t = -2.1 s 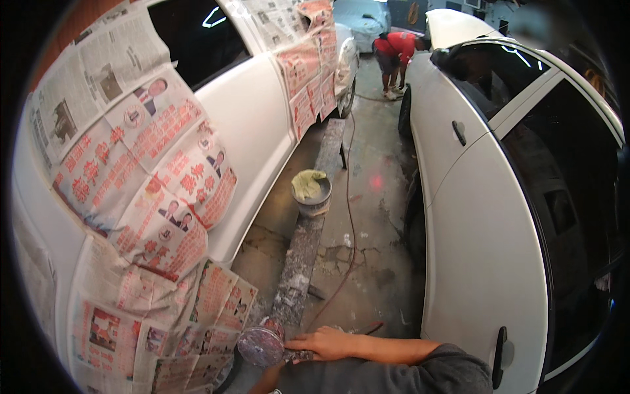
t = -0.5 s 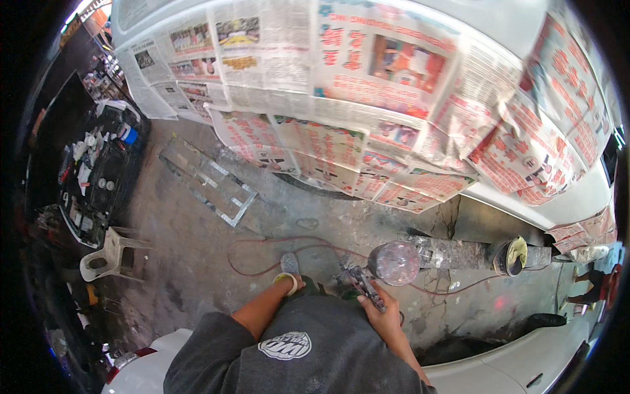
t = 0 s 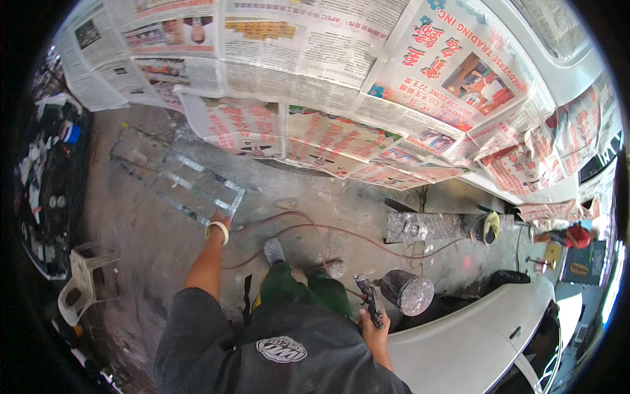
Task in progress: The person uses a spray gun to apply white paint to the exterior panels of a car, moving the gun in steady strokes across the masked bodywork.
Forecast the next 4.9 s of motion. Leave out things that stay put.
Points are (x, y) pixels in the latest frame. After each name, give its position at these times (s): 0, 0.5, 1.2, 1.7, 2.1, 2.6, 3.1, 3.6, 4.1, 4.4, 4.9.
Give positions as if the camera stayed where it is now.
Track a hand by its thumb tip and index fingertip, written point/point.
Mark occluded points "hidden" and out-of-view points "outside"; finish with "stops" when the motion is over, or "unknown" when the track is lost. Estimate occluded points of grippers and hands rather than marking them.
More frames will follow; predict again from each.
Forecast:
paint spray gun with cup: (389, 295) (375, 327) (384, 326) (411, 300) (405, 284) (416, 277) (411, 289) (413, 270) (411, 269) (402, 267) (349, 272)
metal step platform: (177, 177) (186, 177) (233, 189) (234, 182) stops
red air hose: (315, 227) (337, 222) (407, 248) (465, 285) (442, 298) (447, 298) (350, 271) (349, 282) (321, 276) (313, 272) (276, 242)
left hand: (229, 215)/(219, 212) (235, 214)/(225, 215) (307, 220)/(295, 207) (313, 270)/(307, 258) (341, 276)/(339, 273) (371, 304)/(369, 296) (368, 307)/(363, 295) (374, 302)/(370, 294) (362, 302)/(356, 295) (345, 299)/(333, 300) (265, 279)/(256, 270)
right hand: (362, 309)/(369, 296) (350, 337)/(361, 329) (365, 337)/(374, 327) (393, 314)/(404, 301) (391, 308)/(395, 295) (402, 299)/(405, 287) (397, 308)/(398, 301) (397, 292)/(395, 286) (396, 289)/(394, 283) (388, 288)/(384, 283) (329, 290)/(333, 285)

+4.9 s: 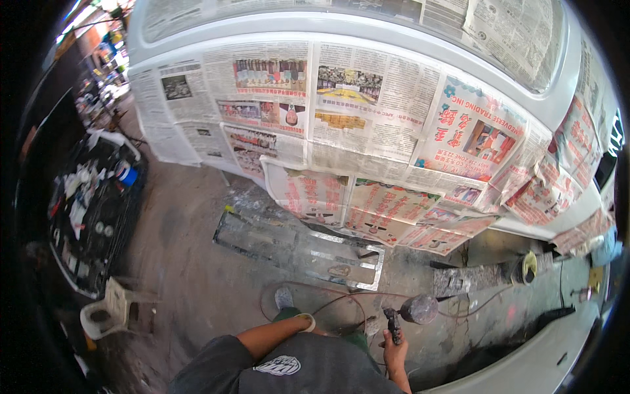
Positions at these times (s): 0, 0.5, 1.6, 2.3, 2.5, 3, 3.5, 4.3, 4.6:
paint spray gun with cup: (404, 315) (352, 334) (367, 10) (367, 14) (369, 15) (379, 17) (387, 24) (386, 50) (393, 67)
red air hose: (340, 293) (331, 294) (329, 131) (345, 118) (346, 118) (347, 115) (348, 122) (340, 149) (343, 158)
left hand: (320, 332)/(311, 325) (285, 326)/(287, 319) (291, 42)/(291, 19) (314, 44)/(318, 20) (316, 43)/(320, 19) (317, 44)/(322, 21) (304, 18)/(306, 4) (330, 14)/outside (289, 6)/outside
right hand: (386, 331)/(389, 328) (328, 348)/(337, 344) (339, 27)/(347, 40) (338, 31)/(344, 43) (339, 33)/(345, 44) (347, 34)/(352, 43) (356, 39)/(360, 46) (350, 67)/(358, 69) (356, 85)/(362, 85)

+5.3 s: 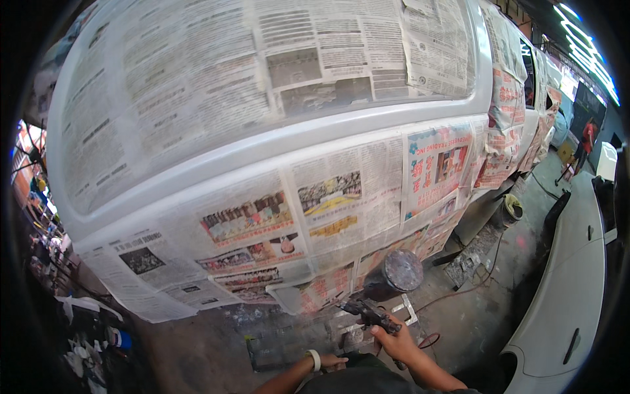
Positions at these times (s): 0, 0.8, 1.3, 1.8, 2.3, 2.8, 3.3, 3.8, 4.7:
paint spray gun with cup: (380, 295) (446, 356) (556, 326) (600, 290) (582, 281) (576, 239) (577, 206) (575, 188) (555, 146)
red air hose: (429, 340) (397, 365) (464, 379) (509, 352) (511, 325) (528, 257) (547, 229) (551, 203) (549, 176)
left hand: (349, 362)/(344, 367) outside/(348, 393) outside/(442, 379) (442, 345)/(438, 345) (439, 344)/(429, 352) (489, 275)/(481, 283) (513, 239)/(506, 245) (527, 213)/(520, 218) (531, 193)/(528, 198)
right hand: (370, 328)/(367, 316) (426, 376)/(424, 369) (544, 339)/(537, 327) (597, 305)/(589, 298) (577, 288)/(572, 288) (573, 242)/(571, 243) (575, 208)/(573, 210) (573, 187)/(572, 190) (555, 148)/(555, 148)

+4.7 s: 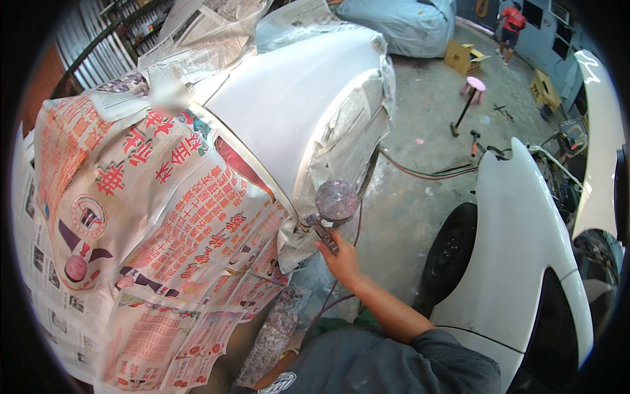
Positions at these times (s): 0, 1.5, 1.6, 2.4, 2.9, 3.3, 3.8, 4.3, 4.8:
paint spray gun with cup: (329, 219) (322, 196) (322, 194) (320, 172) (325, 153) (327, 137) (304, 140) (317, 104) (307, 89)
red air hose: (335, 303) (343, 293) (343, 293) (350, 286) (343, 273) (344, 270) (339, 268) (341, 261) (372, 257)
left hand: (295, 345)/(293, 349) (307, 333)/(305, 335) (308, 333)/(306, 335) (306, 330)/(303, 331) unknown
right hand: (317, 243)/(326, 230) (317, 225)/(327, 214) (317, 223)/(327, 213) (318, 204)/(329, 194) (321, 188)/(335, 178) (321, 171)/(336, 164) (303, 180)/(317, 174) (307, 145)/(325, 137) (301, 129)/(318, 124)

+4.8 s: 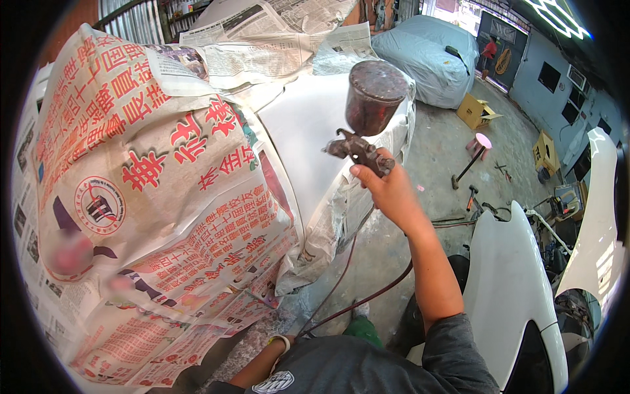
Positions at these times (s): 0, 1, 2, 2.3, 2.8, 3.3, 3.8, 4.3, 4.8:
paint spray gun with cup: (365, 130) (351, 86) (356, 37) (328, 39) (369, 32) (355, 57) (428, 137) (394, 175) (347, 218)
red air hose: (372, 296) (382, 280) (408, 254) (412, 236) (413, 223) (408, 235) (393, 253) (378, 265) (372, 278)
left hand: (292, 343)/(291, 341) (299, 338)/(301, 336) (317, 326)/(313, 323) (326, 316)/(320, 313) (334, 308)/(327, 306) (327, 311)/(320, 313) (327, 314)/(315, 318) (331, 318)/(322, 321) (332, 319)/(322, 323)
right hand: (353, 169)/(365, 167) (340, 122)/(354, 128) (348, 59)/(351, 69) (331, 57)/(342, 68) (364, 50)/(370, 57) (366, 84)/(366, 93) (413, 164)/(414, 151) (387, 200)/(390, 185) (361, 238)/(359, 223)

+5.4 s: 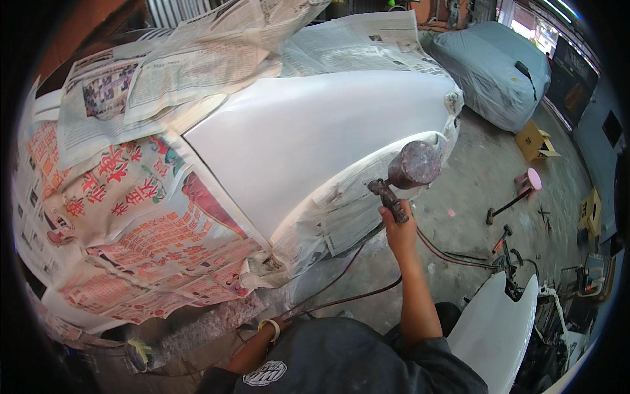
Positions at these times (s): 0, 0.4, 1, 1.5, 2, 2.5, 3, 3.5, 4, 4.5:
paint spray gun with cup: (399, 183) (438, 171) (354, 195) (434, 156) (359, 172) (438, 136) (369, 140) (437, 104) (378, 81) (356, 26)
red air hose: (359, 295) (370, 293) (346, 302) (371, 296) (355, 298) (383, 291) (367, 289) (390, 283) (400, 271) (413, 258)
left hand: (292, 322)/(286, 321) (291, 325)/(286, 322) (292, 323)/(285, 323) (299, 321)/(294, 320) (291, 325)/(287, 323) (299, 325)/(291, 321) (304, 322)/(297, 320) (297, 317)/(299, 315) (303, 313)/(305, 311) (322, 306)/(323, 304)
right hand: (379, 208)/(391, 207) (414, 190)/(420, 194) (344, 234)/(355, 225) (408, 181)/(415, 185) (349, 215)/(359, 212) (413, 163)/(419, 168) (356, 185)/(366, 188) (413, 133)/(421, 142) (372, 116)/(375, 121) (348, 31)/(347, 54)

